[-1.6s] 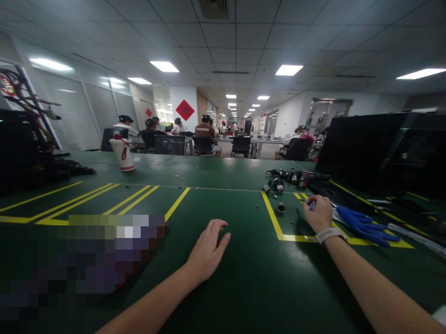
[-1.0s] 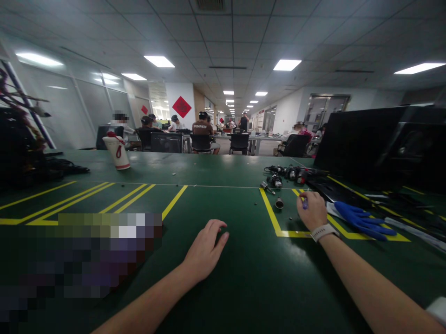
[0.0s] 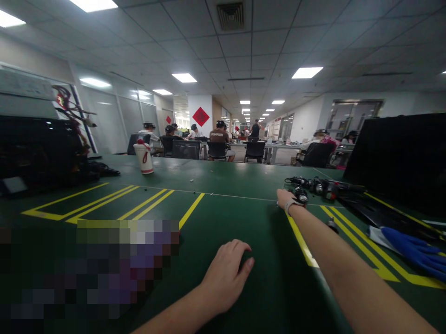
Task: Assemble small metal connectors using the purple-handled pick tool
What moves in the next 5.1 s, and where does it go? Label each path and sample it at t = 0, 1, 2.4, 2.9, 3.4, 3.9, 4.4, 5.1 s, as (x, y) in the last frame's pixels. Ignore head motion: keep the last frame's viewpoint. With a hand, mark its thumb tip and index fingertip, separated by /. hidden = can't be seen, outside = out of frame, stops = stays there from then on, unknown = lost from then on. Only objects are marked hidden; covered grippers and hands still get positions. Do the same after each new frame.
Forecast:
purple-handled pick tool: (289, 212) (284, 296) (281, 228) outside outside outside outside outside
metal connector: hidden (259, 281) (239, 313) (225, 288) (230, 316) outside outside outside
left hand: (252, 260)/(254, 254) (249, 285)/(262, 258) (230, 331)/(258, 321) (216, 292)/(233, 273) (229, 322)/(244, 299) outside/(249, 327) outside outside
right hand: (272, 198)/(273, 194) (265, 307)/(280, 301) (274, 224)/(273, 219) outside outside outside outside outside

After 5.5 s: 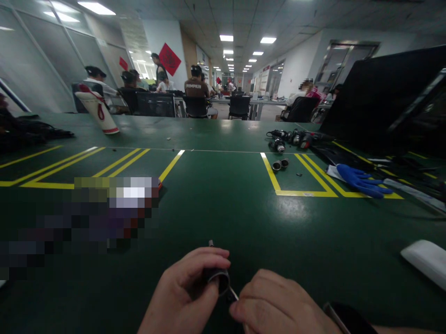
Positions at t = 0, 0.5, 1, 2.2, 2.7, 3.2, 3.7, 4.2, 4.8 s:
purple-handled pick tool: (245, 315) (281, 300) (281, 278) (247, 312) (244, 319) (257, 327) (274, 301) (277, 316) (261, 319)
metal connector: (217, 278) (212, 263) (215, 262) (221, 274) (215, 264) (211, 261) (213, 256) (217, 260) (218, 268)
left hand: (217, 279)/(231, 270) (216, 267)/(222, 245) (221, 267)/(218, 246) (216, 275)/(229, 264) (214, 260)/(222, 253) (213, 255)/(217, 247) (219, 256)/(220, 238) (222, 264)/(224, 244) (221, 268)/(229, 255)
right hand: (244, 321)/(231, 328) (253, 294)/(245, 318) (253, 282)/(248, 308) (245, 311)/(229, 319) outside (234, 315)/outside (246, 303)/outside (253, 304)/(235, 309) (250, 301)/(228, 306)

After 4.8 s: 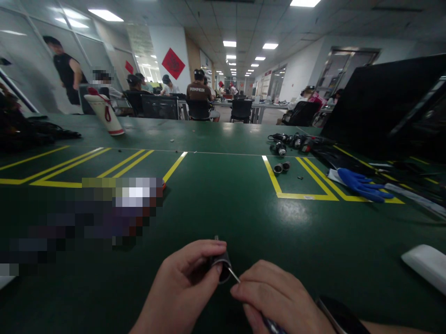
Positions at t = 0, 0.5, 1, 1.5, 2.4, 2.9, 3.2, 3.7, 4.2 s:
purple-handled pick tool: (261, 314) (243, 299) (242, 299) (244, 300) (242, 299) (257, 281) (265, 272) (311, 191) (306, 187)
metal connector: (220, 265) (220, 271) (223, 274) (221, 273) (221, 272) (224, 259) (250, 247) hidden hidden
left hand: (224, 265)/(231, 253) (220, 265)/(234, 253) (219, 268)/(236, 257) (222, 268)/(234, 253) (222, 269)/(231, 253) (226, 260)/(230, 239) (247, 248)/(241, 223) (258, 197)/(255, 182) (285, 173)/(275, 158)
right hand: (251, 297)/(230, 301) (246, 307)/(234, 316) (245, 312)/(232, 314) (248, 303)/(234, 311) (247, 309)/(234, 314) unknown

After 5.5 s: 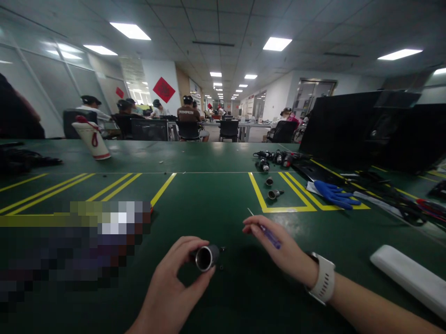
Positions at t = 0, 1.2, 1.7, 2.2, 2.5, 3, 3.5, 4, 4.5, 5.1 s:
purple-handled pick tool: (268, 233) (267, 256) (262, 262) (259, 260) (258, 252) (265, 280) (246, 309) (239, 317) stops
metal connector: (206, 257) (207, 266) (204, 262) (206, 262) (206, 262) (206, 263) (207, 268) (208, 271) stops
left hand: (207, 265)/(209, 248) (196, 269)/(220, 258) (202, 272)/(216, 249) (204, 271)/(217, 249) (204, 274)/(217, 249) (210, 269)/(215, 246) (211, 275)/(217, 252) (209, 274)/(218, 257) stops
right hand: (254, 227)/(244, 224) (244, 252)/(236, 262) (239, 255)/(235, 280) (236, 252)/(232, 277) (236, 248)/(238, 275) (242, 269)/(230, 288) (238, 298)/(224, 306) (238, 303)/(223, 318) (238, 303)/(222, 317) (237, 302)/(225, 321)

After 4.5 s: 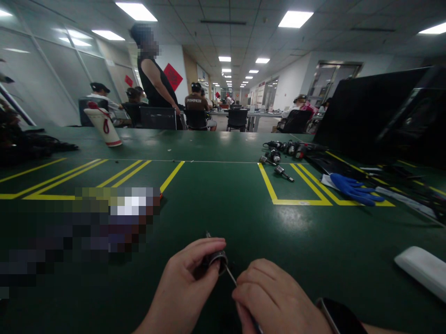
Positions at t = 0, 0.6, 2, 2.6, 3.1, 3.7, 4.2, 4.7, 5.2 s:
purple-handled pick tool: (249, 311) (250, 311) (294, 272) (276, 261) (277, 254) (294, 280) (282, 294) (269, 307) (262, 316)
metal connector: (217, 261) (218, 262) (217, 261) (225, 260) (221, 256) (224, 252) (226, 255) (226, 256) (224, 259)
left hand: (220, 262)/(230, 246) (219, 261)/(229, 247) (218, 259)/(227, 248) (227, 260)/(235, 249) (227, 257)/(231, 242) (229, 263)/(228, 237) (229, 263)/(229, 240) (225, 266)/(231, 246) (222, 262)/(234, 248)
right hand: (249, 293)/(232, 306) (248, 293)/(235, 310) (265, 265)/(261, 287) (253, 258)/(251, 274) (255, 252)/(252, 264) (264, 269)/(257, 289) (255, 276)/(249, 292) (249, 291)/(240, 304) (252, 299)/(237, 315)

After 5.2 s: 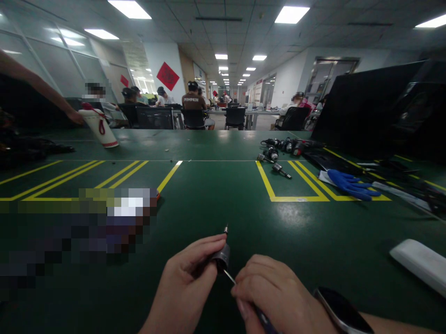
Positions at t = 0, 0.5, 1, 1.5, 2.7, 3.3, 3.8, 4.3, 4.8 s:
purple-handled pick tool: (258, 312) (268, 300) (268, 300) (265, 301) (266, 301) (253, 309) (250, 308) (248, 309) (307, 252)
left hand: (218, 260)/(231, 246) (222, 263)/(229, 238) (224, 264)/(228, 238) (223, 262)/(228, 240) (222, 265)/(232, 247) (221, 255)/(227, 237) (224, 257)/(229, 240) (223, 258)/(229, 247) (222, 255)/(226, 239)
right hand: (248, 296)/(233, 312) (252, 288)/(242, 300) (253, 284)/(242, 296) (251, 286)/(240, 298) (250, 287)/(241, 305) (246, 293)/(229, 300) (246, 295)/(229, 304) (246, 295)/(229, 309) (298, 275)/(306, 290)

